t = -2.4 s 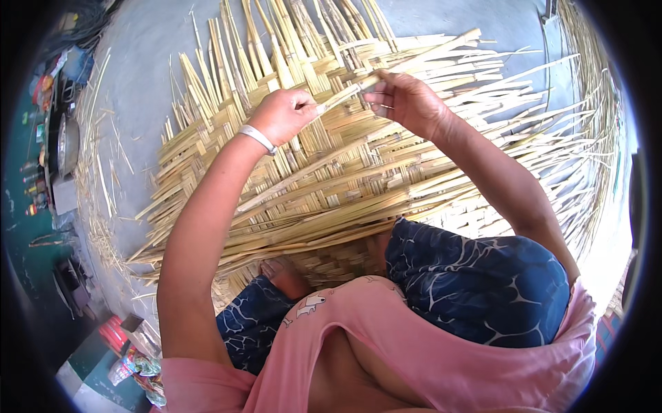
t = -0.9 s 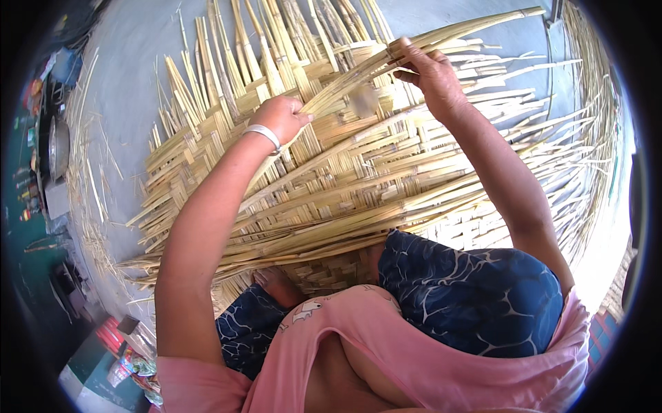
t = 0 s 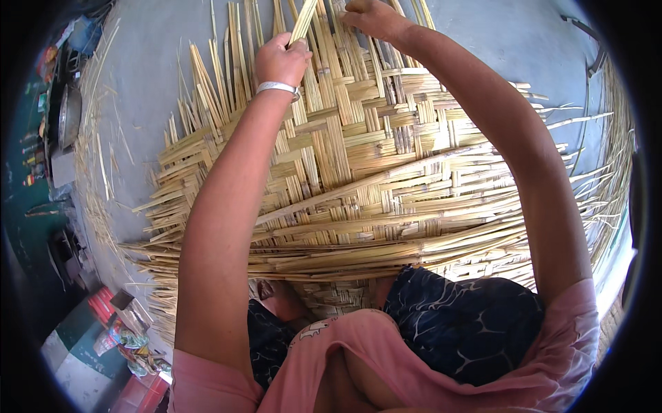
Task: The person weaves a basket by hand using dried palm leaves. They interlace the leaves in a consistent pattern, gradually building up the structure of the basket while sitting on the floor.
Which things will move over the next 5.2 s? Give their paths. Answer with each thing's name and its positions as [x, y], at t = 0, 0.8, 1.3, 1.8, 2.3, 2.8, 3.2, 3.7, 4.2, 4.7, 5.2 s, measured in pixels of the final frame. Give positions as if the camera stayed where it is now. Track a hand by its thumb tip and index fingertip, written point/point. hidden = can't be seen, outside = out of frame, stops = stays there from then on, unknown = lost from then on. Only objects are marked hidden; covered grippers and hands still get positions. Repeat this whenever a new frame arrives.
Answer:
wide dried palm leaf strip: [297, 37] [295, 35] [297, 37] [299, 40] [304, 68] [315, 72] [322, 68] [318, 69] [342, 66] [343, 69] [331, 75]
left hand: [301, 38]/[302, 39] [304, 36]/[303, 36] [304, 41]/[308, 33] [312, 45]/[320, 37] [283, 77]/[269, 82] [280, 86]/[266, 94] [303, 71]/[285, 84] [301, 80]/[285, 81] [400, 70]/[386, 57] [395, 56]/[379, 57] [387, 49]/[373, 53]
right hand: [344, 19]/[345, 8] [326, 5]/[337, 11] [321, 10]/[320, 5] outside [402, 48]/[400, 42] [436, 49]/[436, 45] [451, 50]/[454, 45] [453, 63]/[453, 58] [469, 64]/[469, 60] [428, 34]/[421, 33] [399, 24]/[403, 23]

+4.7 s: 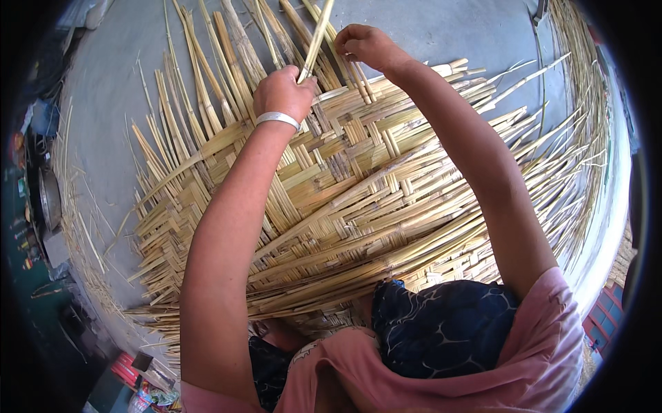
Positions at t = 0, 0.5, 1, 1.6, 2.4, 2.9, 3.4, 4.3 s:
wide dried palm leaf strip: [267, 112] [257, 121] [253, 125] [254, 123] [261, 116] stops
left hand: [314, 82]/[300, 88] [304, 78]/[293, 86] [301, 75]/[292, 87] [305, 76]/[296, 83] [306, 89]/[296, 74] [328, 118]/[300, 86] [328, 116]/[305, 87] [321, 112]/[305, 85]
right hand: [344, 45]/[337, 47] [314, 44]/[320, 40] [309, 53]/[318, 45] [312, 41]/[314, 33] [369, 50]/[368, 47] [359, 60]/[361, 47] [356, 67]/[365, 63] [358, 60]/[362, 55]

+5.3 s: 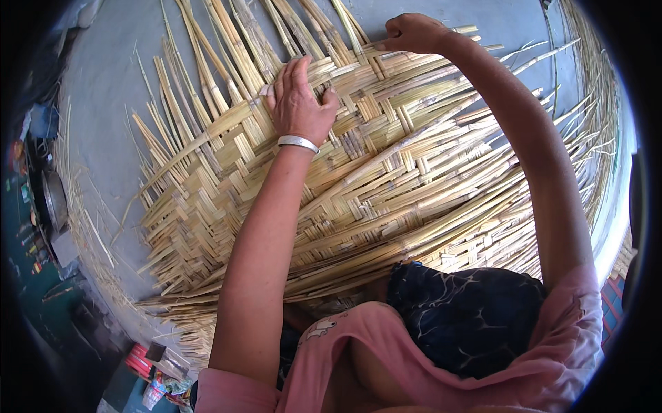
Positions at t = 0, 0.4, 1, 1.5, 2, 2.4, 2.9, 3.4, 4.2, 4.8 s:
wide dried palm leaf strip: [263, 100] [265, 97] [265, 96] [271, 92] [289, 76] [286, 70] [288, 76] [288, 79] [280, 88] [271, 92]
left hand: [328, 92]/[307, 57] [325, 92]/[313, 61] [322, 91]/[312, 66] [323, 54]/[312, 39] [331, 57]/[325, 55] [345, 57]/[329, 52] [348, 51]/[323, 59] [340, 51]/[315, 59] [333, 80]/[317, 57] [345, 84]/[327, 61]
right hand: [382, 47]/[398, 40] [386, 42]/[392, 34] [387, 45]/[386, 34] [382, 38]/[381, 29] [396, 23]/[401, 12] [394, 23]/[387, 26] [379, 26]/[381, 34] [385, 14]/[388, 24] [393, 31]/[396, 32] [404, 31]/[415, 38]

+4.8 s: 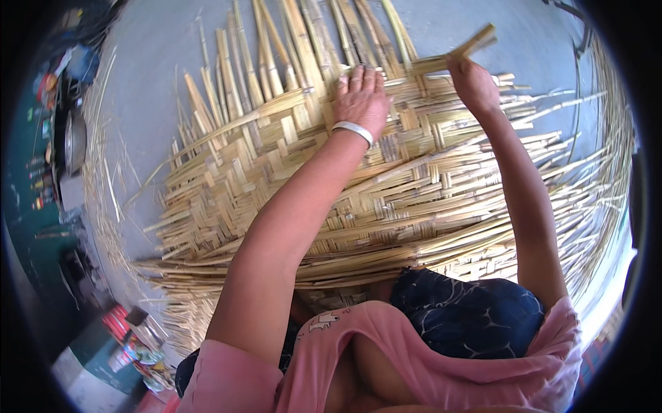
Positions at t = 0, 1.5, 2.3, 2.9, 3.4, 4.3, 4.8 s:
wide dried palm leaf strip: [323, 88] [269, 104] [289, 87] [287, 88] [292, 85] [276, 91] [277, 95]
left hand: [390, 96]/[378, 71] [245, 102]/[243, 109] [252, 85]/[242, 82] [258, 89]/[256, 86] [266, 86]/[246, 88] [220, 85]/[221, 86] [227, 100]/[225, 103]
right hand: [449, 59]/[457, 67] [273, 107]/[285, 100] [285, 86]/[292, 83] [283, 88]/[293, 82] [285, 86]/[293, 81] [278, 97]/[279, 92] [282, 98]/[277, 86]

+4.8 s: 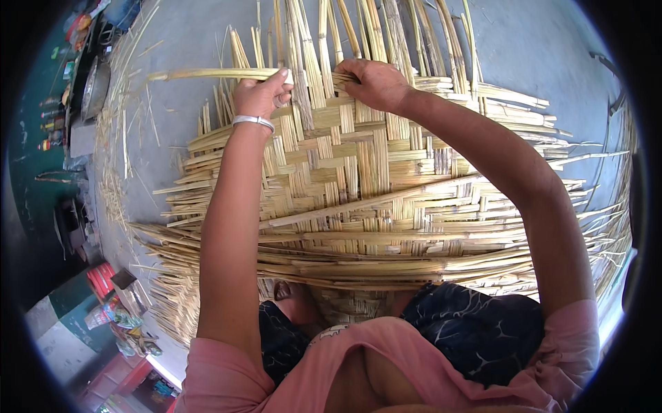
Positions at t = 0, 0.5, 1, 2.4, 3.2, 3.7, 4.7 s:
wide dried palm leaf strip: [339, 80] [340, 96] [317, 97] [324, 91] [319, 94] [316, 95] [307, 98]
left hand: [285, 71]/[281, 74] [286, 97]/[282, 102] [263, 100]/[260, 103] [285, 94]/[272, 86] [269, 89]/[272, 82] [255, 98]/[253, 93] [280, 131]/[270, 121]
right hand: [345, 84]/[339, 71] [365, 103]/[347, 91] [302, 102]/[290, 94] [287, 84]/[296, 85] [297, 99]/[287, 92] [300, 96]/[295, 86] [357, 150]/[334, 143]

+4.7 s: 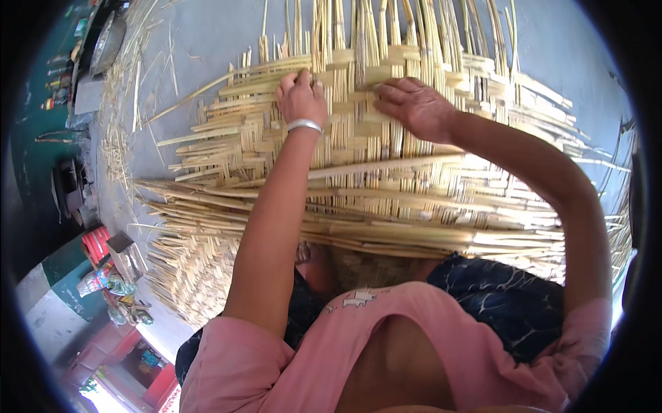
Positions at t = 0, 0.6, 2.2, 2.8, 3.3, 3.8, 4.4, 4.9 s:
long thin dried palm leaf strip: hidden hidden [418, 211] [464, 40] [496, 18] [527, 30] hidden [590, 72]
left hand: [318, 85]/[307, 74] [339, 195]/[346, 160] [342, 223]/[338, 216] [304, 96]/[291, 116] [257, 8]/[226, 36] [240, 18]/[227, 31] outside [350, 9]/[338, 10]
right hand: [399, 111]/[377, 102] [450, 245]/[448, 221] [488, 221]/[490, 216] unknown

